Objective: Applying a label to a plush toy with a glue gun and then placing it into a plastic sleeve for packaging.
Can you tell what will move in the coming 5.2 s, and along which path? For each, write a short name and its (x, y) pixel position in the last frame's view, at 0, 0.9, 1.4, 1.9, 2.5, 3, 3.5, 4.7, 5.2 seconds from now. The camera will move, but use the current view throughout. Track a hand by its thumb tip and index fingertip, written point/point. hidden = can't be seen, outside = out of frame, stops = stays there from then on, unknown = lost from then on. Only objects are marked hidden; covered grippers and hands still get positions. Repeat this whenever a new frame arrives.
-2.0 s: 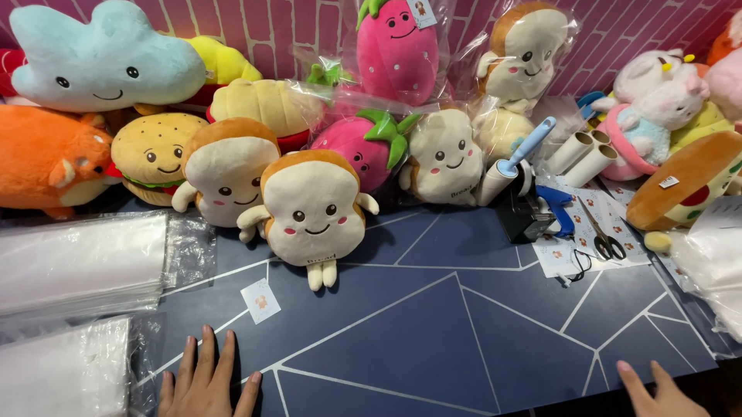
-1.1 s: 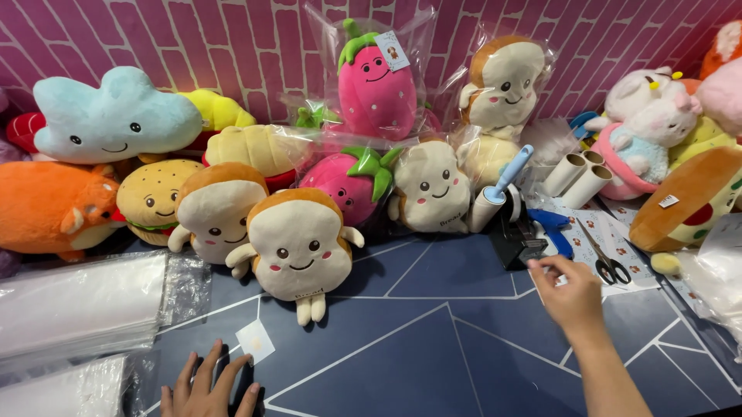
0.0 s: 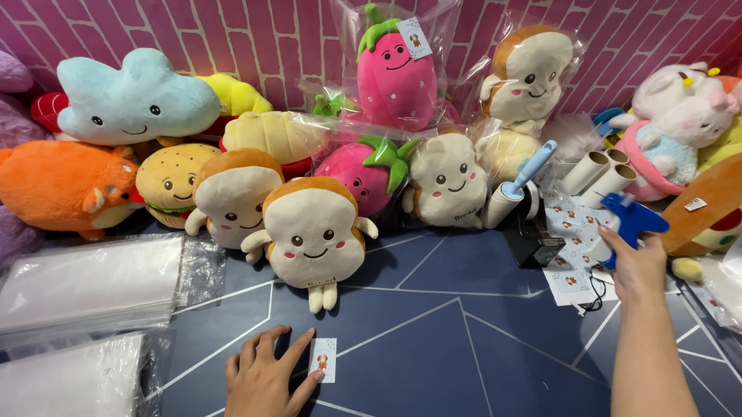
small printed paper tag: (323, 360) (317, 353) (315, 353) (335, 321) (371, 293) (368, 299) (368, 300) (363, 304) (359, 297)
blue tagging gun: (631, 224) (427, 285) (423, 288) (425, 287) (423, 296) (419, 300) (418, 300) (416, 303) (412, 306)
left hand: (320, 371)/(311, 333) (321, 377)/(310, 332) (321, 377)/(305, 337) (326, 334)/(324, 309) (365, 305)/(362, 282) (356, 292)/(357, 292) stops
right hand: (601, 227)/(627, 224) (419, 290)/(411, 286) (415, 291)/(406, 288) (415, 291)/(404, 287) (406, 303)/(401, 302) (403, 310)/(395, 304) (401, 310)/(394, 305) (398, 313)/(391, 309) (394, 317)/(389, 301)

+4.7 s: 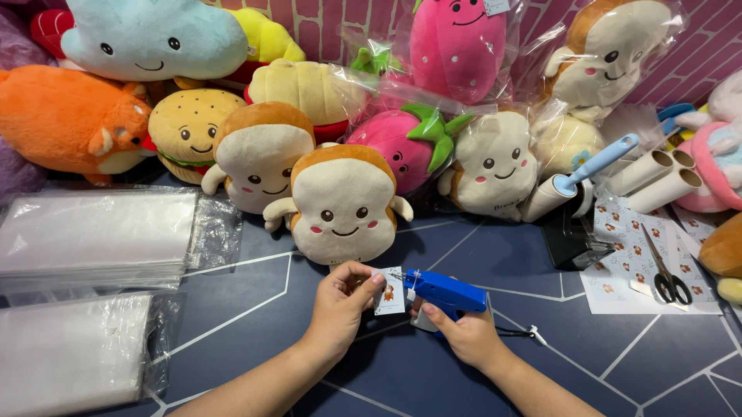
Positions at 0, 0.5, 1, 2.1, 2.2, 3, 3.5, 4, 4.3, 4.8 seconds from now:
small printed paper tag: (388, 291) (388, 285) (388, 275) (395, 281) (396, 282) (406, 294) (403, 285) (421, 272) (432, 263) (428, 263)
blue tagging gun: (445, 297) (444, 301) (445, 307) (449, 311) (450, 311) (449, 311) (443, 305) (464, 286) (473, 278) (466, 279)
left hand: (382, 275)/(379, 279) (384, 281)/(383, 283) (386, 281)/(383, 283) (393, 296)/(390, 294) (394, 299)/(391, 297) (399, 313)/(395, 296) (397, 297)/(406, 279) (381, 288)/(391, 274) (313, 229)/(281, 201) (340, 242)/(300, 195)
right hand: (425, 304)/(416, 299) (422, 310)/(417, 291) (421, 311)/(413, 300) (427, 318)/(415, 316) (428, 320)/(416, 314) (434, 324)/(414, 313) (427, 310)/(405, 314) (446, 290)/(431, 290) (457, 279)/(445, 271) (452, 280)/(435, 280)

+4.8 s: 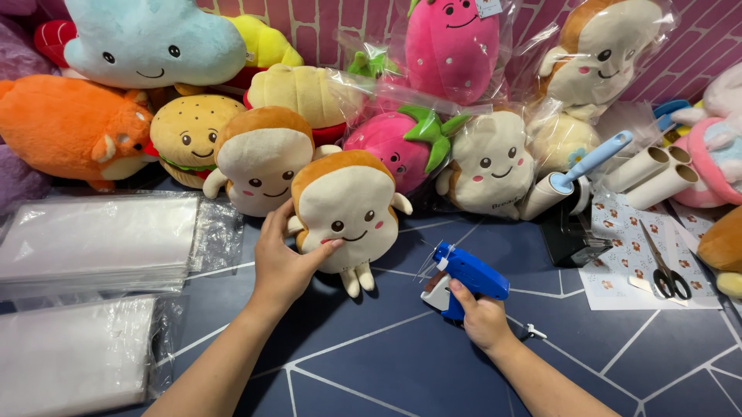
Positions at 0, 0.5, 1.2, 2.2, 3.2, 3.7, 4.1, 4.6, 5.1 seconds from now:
small printed paper tag: (428, 263) (450, 275) (445, 283) (437, 284) (452, 290) (461, 276) (461, 278) (464, 281) (450, 282)
blue tagging gun: (466, 278) (489, 298) (485, 307) (478, 307) (481, 333) (486, 323) (479, 327) (478, 331) (486, 309)
bread slice plush toy: (344, 212) (363, 231) (379, 247) (375, 249) (393, 267) (388, 261) (390, 268) (392, 272) (388, 260)
left hand: (340, 243)/(300, 198) (332, 259)/(317, 212) (343, 262)/(340, 231) (340, 256)/(348, 220) (378, 297)/(380, 249) (378, 302)/(371, 238) (390, 308)/(380, 250) (395, 316)/(383, 257) (394, 308)/(382, 254)
right hand: (452, 279)/(435, 280) (478, 301)/(474, 280) (467, 314)/(459, 297) (459, 312)/(450, 305) (458, 333)/(457, 306) (463, 324)/(464, 299) (458, 328)/(458, 303) (456, 330)/(459, 303) (470, 315)/(449, 294)

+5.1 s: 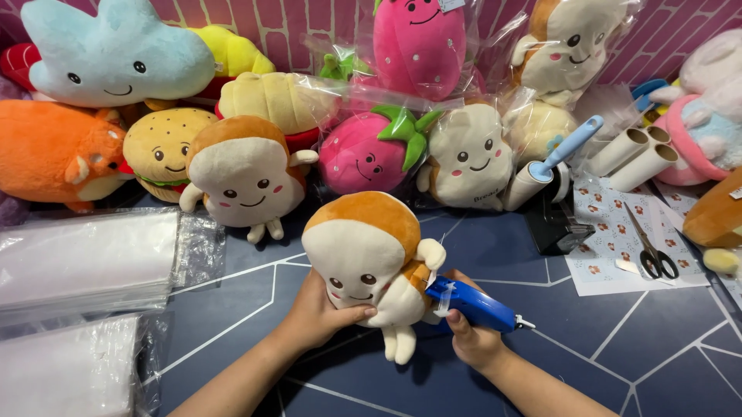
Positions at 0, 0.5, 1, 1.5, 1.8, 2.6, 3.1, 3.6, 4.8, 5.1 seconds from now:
small printed paper tag: (431, 279) (428, 251) (422, 259) (420, 271) (415, 260) (420, 262) (412, 275) (418, 282) (404, 255) (409, 253)
blue tagging gun: (468, 303) (462, 293) (454, 303) (449, 313) (444, 307) (451, 306) (448, 309) (459, 308) (440, 296) (443, 291)
bread slice plush toy: (368, 262) (364, 258) (364, 257) (369, 263) (368, 256) (372, 257) (358, 267) (360, 273) (336, 258) (334, 255)
left hand: (376, 310)/(362, 256) (355, 277)/(343, 270) (388, 318)/(384, 272) (402, 340)/(395, 301) (388, 329)/(382, 286) (329, 273)/(329, 256) (336, 266)/(305, 227) (339, 275)/(304, 233) (299, 243)/(296, 215) (298, 239)/(295, 213)
right hand: (452, 311)/(433, 291) (451, 295)/(436, 287) (441, 307)/(430, 301) (430, 320)/(419, 316) (424, 314)/(426, 315) (433, 314)/(425, 304) (427, 319)/(425, 317) (428, 318)/(428, 297) (419, 306)/(406, 287) (424, 301)/(413, 283)

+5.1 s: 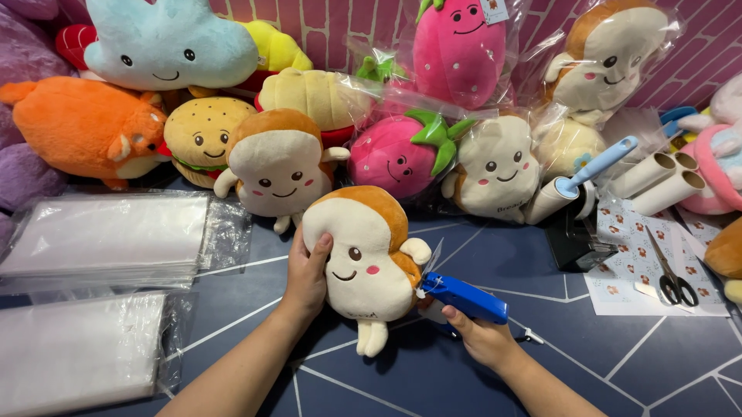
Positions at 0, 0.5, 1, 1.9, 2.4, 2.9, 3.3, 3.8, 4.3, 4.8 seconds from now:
small printed paper tag: (432, 258) (426, 264) (431, 265) (441, 266) (446, 267) (445, 275) (446, 274) (443, 277) (448, 277) (432, 257)
blue tagging gun: (464, 299) (473, 296) (475, 295) (515, 270) (550, 251) (683, 281) (653, 245) (634, 241) (637, 248) (637, 248)
bread slice plush toy: (361, 254) (352, 247) (352, 246) (347, 243) (387, 242) (389, 241) (389, 241) (386, 241) (386, 236) (374, 221)
left hand: (328, 235)/(325, 209) (317, 230)/(320, 210) (317, 231)/(319, 209) (311, 221)/(311, 200) (373, 263)/(333, 206) (369, 261)/(332, 208) (367, 260)/(334, 209) (362, 260)/(335, 206) (364, 266)/(329, 200) (354, 249)/(318, 196)
right hand: (445, 307)/(433, 289) (454, 301)/(434, 299) (457, 301)/(440, 291) (490, 275)/(478, 276) (539, 268)/(552, 243) (718, 300)/(708, 289) (676, 255)/(672, 245) (655, 252)/(652, 248) (503, 252)/(495, 225) (441, 264)/(442, 257)

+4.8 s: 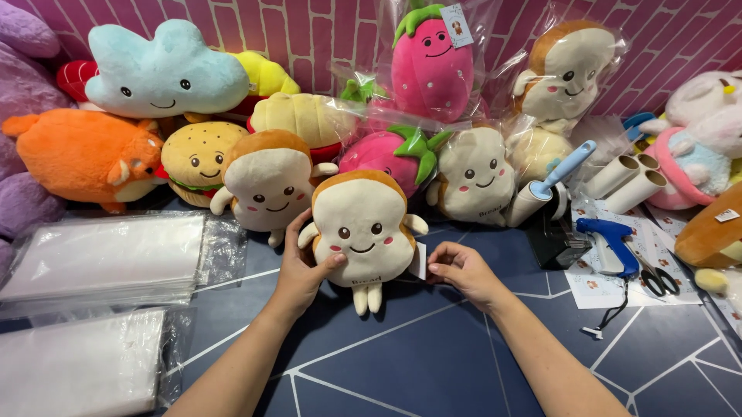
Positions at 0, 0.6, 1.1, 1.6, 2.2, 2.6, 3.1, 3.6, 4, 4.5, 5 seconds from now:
small printed paper tag: (419, 261) (420, 267) (433, 267) (413, 265) (391, 240) (382, 251) stops
bread slice plush toy: (362, 229) (364, 233) (370, 237) (360, 225) (337, 213) stops
left hand: (344, 255)/(308, 208) (346, 258)/(314, 209) (347, 261)/(319, 213) (344, 250)/(313, 215) (315, 240)/(275, 211) (312, 242)/(274, 212) (295, 245)/(249, 219) (358, 338)/(356, 338) (124, 369)/(125, 369) (29, 374)/outside (24, 371)/outside
right hand: (428, 267)/(429, 261) (424, 265)/(424, 259) (432, 266)/(411, 241) (419, 261)/(419, 262) (384, 244)/(390, 235) (381, 251)/(389, 243) (401, 237)/(399, 229) (364, 322)/(371, 327) (300, 415)/(312, 407) (191, 359)/(186, 357) (143, 352)/(168, 357)

